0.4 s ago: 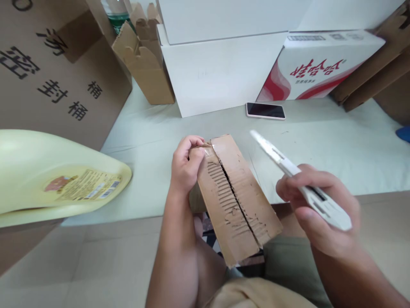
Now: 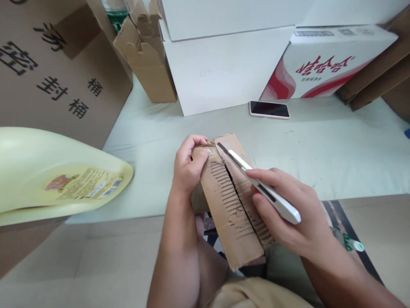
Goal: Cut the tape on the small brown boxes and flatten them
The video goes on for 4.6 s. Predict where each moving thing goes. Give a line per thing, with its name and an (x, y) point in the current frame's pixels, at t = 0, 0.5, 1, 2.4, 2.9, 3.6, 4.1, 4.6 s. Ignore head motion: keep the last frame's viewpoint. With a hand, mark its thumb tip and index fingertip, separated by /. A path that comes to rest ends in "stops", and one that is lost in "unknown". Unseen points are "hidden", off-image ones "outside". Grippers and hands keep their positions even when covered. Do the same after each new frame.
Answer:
small brown cardboard box: (234, 201) (234, 200) (233, 200) (219, 197) (225, 187) (245, 154) (245, 151) (250, 148)
white utility knife: (261, 185) (258, 185) (252, 184) (279, 174) stops
left hand: (208, 150)/(204, 150) (208, 151)/(205, 150) (208, 152)/(205, 150) (166, 130)/(177, 150) unknown
right hand: (255, 192)/(242, 179) (251, 192)/(239, 176) (250, 192)/(238, 178) (277, 185)/(278, 175) (280, 228)/(253, 193) (275, 191)/(295, 170) (281, 187)/(289, 172) (287, 183)/(293, 170)

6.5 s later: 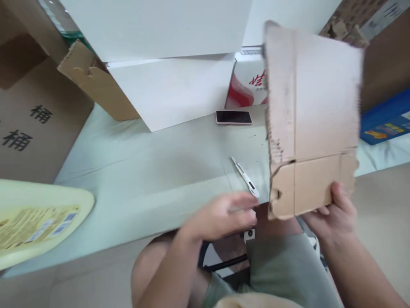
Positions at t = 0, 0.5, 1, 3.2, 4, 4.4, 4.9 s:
small brown cardboard box: (312, 124) (387, 108) (298, 87) stops
small brown cardboard box: (99, 84) (99, 84) (99, 84) (199, 171) (203, 176) (199, 181) (201, 181)
left hand: (260, 228)/(261, 207) (308, 280)/(347, 285) (276, 248)/(304, 243) outside (157, 161)/(159, 165) (167, 160)/(165, 150) (167, 162)/(168, 153)
right hand: (332, 182)/(315, 184) (406, 169)/(401, 179) (361, 87)/(361, 91) (234, 201)/(239, 210) (233, 187)/(262, 158) (245, 197)/(233, 178) (243, 196)/(232, 178)

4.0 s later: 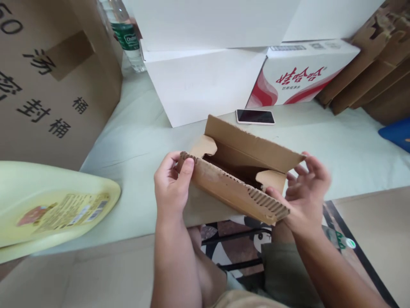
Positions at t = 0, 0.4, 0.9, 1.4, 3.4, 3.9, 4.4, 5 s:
small brown cardboard box: (240, 174) (234, 178) (237, 179) (235, 180) (246, 174) (234, 186) (226, 189) (223, 191)
left hand: (192, 155)/(189, 160) (198, 155)/(194, 145) (197, 157)/(197, 148) (198, 157)/(195, 150) unknown
right hand: (263, 187)/(300, 159) (277, 198)/(263, 178) (275, 197)/(263, 178) (281, 200)/(261, 177) (270, 228)/(275, 177) (254, 211)/(243, 182) (245, 213)/(232, 199) (264, 183)/(267, 170)

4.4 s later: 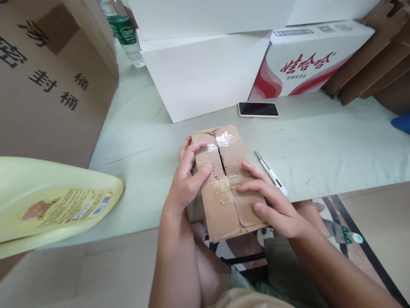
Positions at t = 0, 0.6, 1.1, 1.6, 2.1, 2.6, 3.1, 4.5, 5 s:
white utility knife: (272, 174) (269, 169) (285, 168) (293, 188) (244, 183) (243, 184) (247, 188) (283, 174) (283, 174)
small brown cardboard box: (227, 182) (227, 183) (230, 184) (232, 184) (225, 186) (225, 185) (222, 186) (218, 183) (248, 170)
right hand: (248, 207)/(235, 193) (267, 177)/(271, 164) (286, 174)/(279, 168) (262, 189)/(257, 185) (231, 179)/(226, 171) (230, 179)/(226, 169) (231, 184)/(225, 173) (265, 203)/(259, 201) (296, 209)/(284, 169)

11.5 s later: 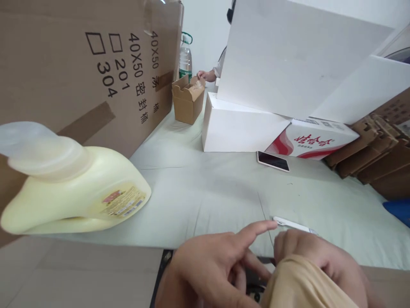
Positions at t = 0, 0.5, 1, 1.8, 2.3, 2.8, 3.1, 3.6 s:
left hand: outside/(274, 227) (163, 281)/(181, 283) (141, 240)/(164, 256) unknown
right hand: outside/(315, 281) (185, 135)/(184, 135) (175, 118)/(170, 109) (212, 122)/(203, 118) (207, 112)/(204, 116) (202, 106)/(201, 112) (202, 106)/(204, 110) (196, 126)/(190, 123)

